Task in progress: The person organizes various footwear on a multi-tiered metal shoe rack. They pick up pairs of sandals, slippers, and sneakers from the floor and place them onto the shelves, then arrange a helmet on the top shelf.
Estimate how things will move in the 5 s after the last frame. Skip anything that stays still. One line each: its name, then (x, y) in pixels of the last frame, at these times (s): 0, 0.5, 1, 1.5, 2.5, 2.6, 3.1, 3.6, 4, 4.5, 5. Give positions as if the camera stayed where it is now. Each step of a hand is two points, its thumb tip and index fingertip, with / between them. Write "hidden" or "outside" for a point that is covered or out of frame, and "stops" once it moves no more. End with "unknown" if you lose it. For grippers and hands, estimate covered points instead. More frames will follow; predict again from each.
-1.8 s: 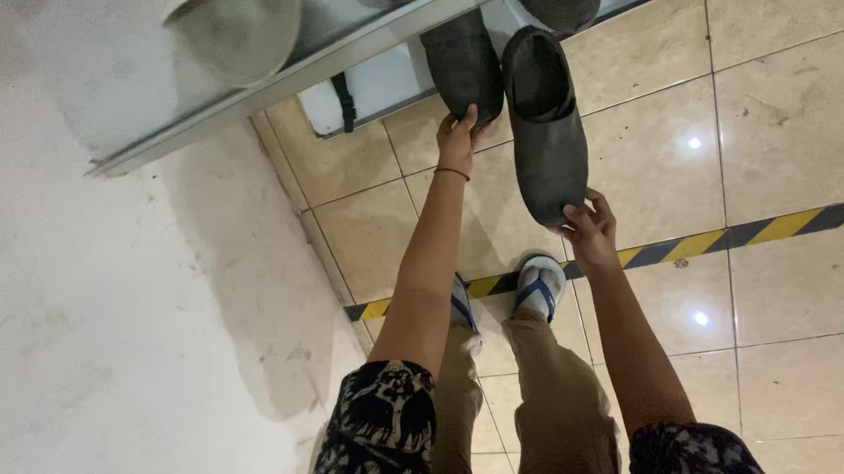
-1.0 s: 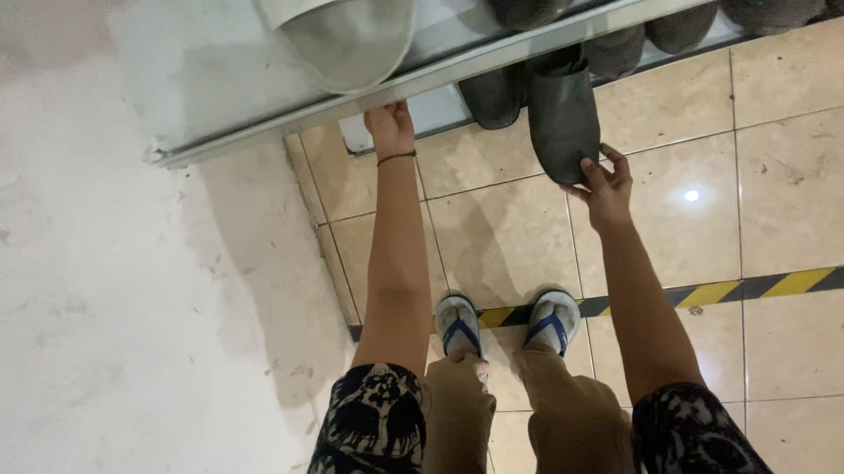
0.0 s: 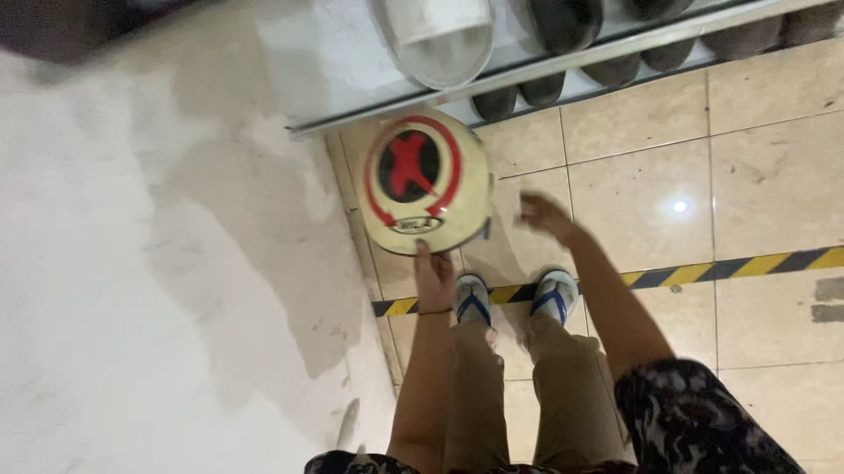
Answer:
cream helmet with red X: (425, 182) (599, 308) hidden hidden hidden hidden hidden hidden hidden hidden hidden
left hand: (418, 242)/(428, 233) (557, 462)/(570, 404) unknown
right hand: (521, 222)/(520, 196) (588, 431)/(640, 386) unknown

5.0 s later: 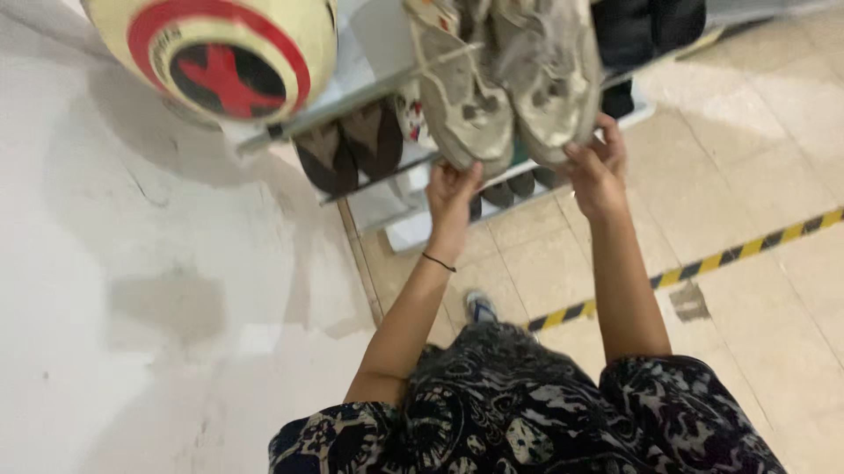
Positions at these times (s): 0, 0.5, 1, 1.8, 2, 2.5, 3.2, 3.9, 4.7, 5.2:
worn beige sneaker: (462, 86) (454, 299) (413, 273) (403, 237) stops
worn beige sneaker: (549, 72) (511, 298) (442, 267) (424, 225) stops
left hand: (477, 167)/(462, 153) (465, 361)/(464, 355) (422, 313)/(421, 311) (409, 254)/(406, 256) (404, 250)/(400, 251) (421, 245)/(409, 243) (450, 299)/(448, 291) (528, 363)/(522, 342) (561, 418)/(552, 400) (381, 296)/(370, 283)
right hand: (570, 146)/(586, 113) (548, 359)/(553, 339) (468, 300)/(471, 289) (434, 234)/(441, 230) (435, 234)/(440, 233) (435, 243)/(438, 239) (480, 281)/(478, 271) (551, 360)/(544, 348) (597, 405)/(584, 395) (492, 256)/(487, 250)

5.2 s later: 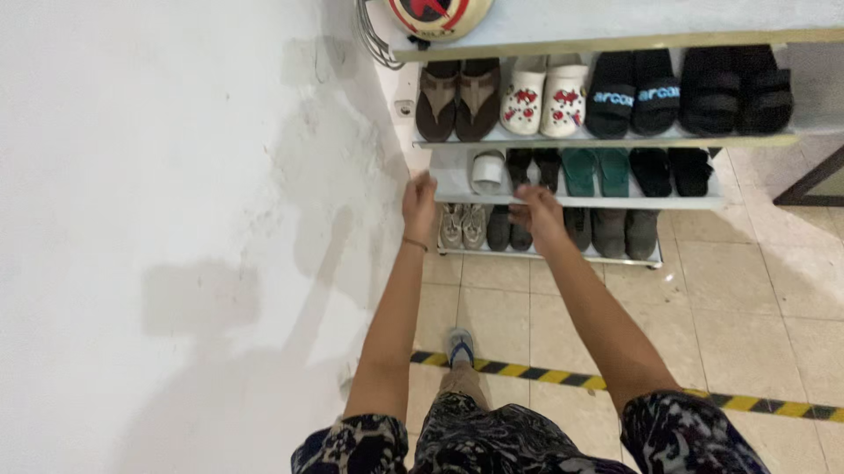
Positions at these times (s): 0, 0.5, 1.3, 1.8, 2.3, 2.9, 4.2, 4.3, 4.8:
cream helmet with red X: (438, 16) outside outside outside outside stops
left hand: (432, 181)/(427, 175) (416, 49)/(405, 39) (430, 45)/(420, 39) (401, 19)/(394, 11) (400, 81)/(389, 71) (496, 308)/(490, 303) (590, 378)/(588, 377) (627, 372)/(625, 367) (820, 320)/(808, 312)
right hand: (526, 190)/(523, 192) (476, 14)/(516, 12) outside (484, 3)/outside (539, 58)/(540, 50) (567, 327)/(554, 328) (653, 417)/(632, 403) (687, 412)/(664, 395) outside

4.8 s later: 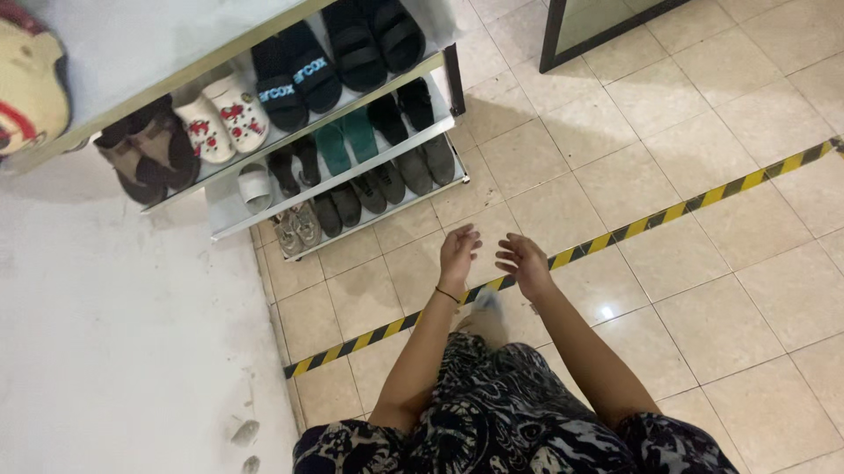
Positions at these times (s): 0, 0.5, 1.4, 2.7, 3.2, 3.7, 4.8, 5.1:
left hand: (473, 234)/(473, 227) (438, 43)/(432, 40) outside outside outside outside outside outside
right hand: (517, 239)/(508, 236) (515, 72)/(508, 76) outside outside outside outside outside outside

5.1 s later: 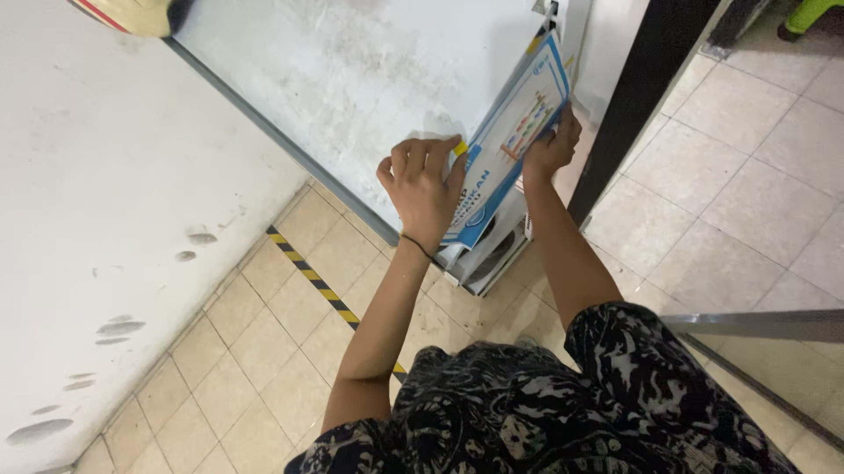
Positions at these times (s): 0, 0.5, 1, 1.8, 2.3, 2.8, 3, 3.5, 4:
blue and white sign: (509, 142) (508, 144) (507, 182) (507, 182) (507, 182) (507, 182) (507, 182) hidden hidden
left hand: (463, 155)/(455, 138) (443, 193)/(431, 168) (365, 334)/(354, 322) (340, 429)/(345, 417) (293, 402)/(307, 393) (231, 424)/(246, 417) (218, 450)/(234, 443) (180, 437)/(197, 431) (150, 399)/(167, 395)
right hand: (554, 130)/(564, 103) (547, 150)/(561, 128) (499, 258)/(499, 252) (369, 415)/(371, 410) (327, 404)/(329, 395) (258, 448)/(266, 433) (234, 473)/(244, 458) (198, 464)/(211, 450) (172, 420)/(184, 408)

